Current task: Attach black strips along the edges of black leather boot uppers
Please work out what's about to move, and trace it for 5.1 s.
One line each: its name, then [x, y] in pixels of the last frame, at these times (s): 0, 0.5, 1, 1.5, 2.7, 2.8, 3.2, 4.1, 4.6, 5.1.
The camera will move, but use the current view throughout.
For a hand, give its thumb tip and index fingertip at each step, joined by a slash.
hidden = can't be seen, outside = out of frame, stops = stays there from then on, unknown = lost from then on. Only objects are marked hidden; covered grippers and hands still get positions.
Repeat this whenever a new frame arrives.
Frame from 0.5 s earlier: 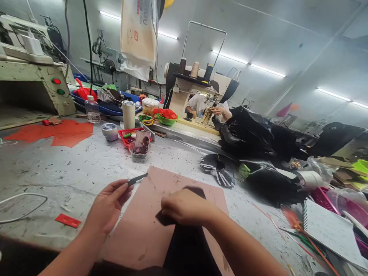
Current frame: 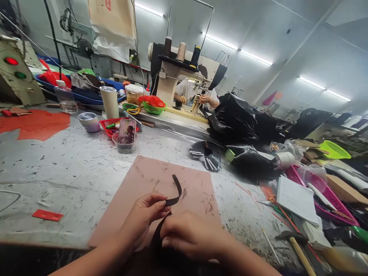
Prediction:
black leather boot upper: [158, 249] [185, 246] [185, 246] [184, 244] [189, 244] [189, 244] [188, 243] [188, 243] [192, 242] [193, 241]
narrow black strip: [178, 193] [185, 197] [186, 197] [186, 197] [185, 208] [185, 208] [186, 208] [191, 209] [193, 208] [195, 208]
left hand: [169, 202]/[164, 199] [180, 210]/[178, 203] [180, 211]/[179, 204] [182, 214]/[180, 205] [181, 219]/[183, 219] [179, 219]/[183, 219] [179, 218]/[178, 224] [182, 219]/[181, 224] [191, 218]/[182, 219] [194, 216]/[185, 219]
right hand: [161, 242]/[164, 244] [181, 215]/[184, 221] [181, 214]/[186, 220] [181, 214]/[184, 220] [185, 216]/[189, 221] [184, 215]/[189, 221] [188, 219]/[192, 222] [197, 218]/[199, 222] [198, 215]/[203, 222] [199, 215]/[205, 227]

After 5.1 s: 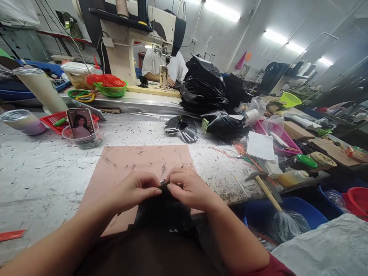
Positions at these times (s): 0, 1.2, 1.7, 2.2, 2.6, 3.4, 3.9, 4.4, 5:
left hand: [162, 191]/[156, 196] [163, 194]/[164, 194] [165, 194]/[164, 193] [167, 191]/[166, 192] [166, 188]/[167, 191] [166, 186]/[164, 190] [166, 190]/[169, 191] [167, 189]/[170, 190] [168, 188]/[166, 189]
right hand: [169, 188]/[174, 196] [170, 194]/[175, 198] [170, 188]/[175, 193] [173, 187]/[177, 190] [174, 186]/[178, 189] [171, 192]/[177, 195] [173, 185]/[180, 189] [174, 187]/[179, 187] [172, 185]/[176, 188]

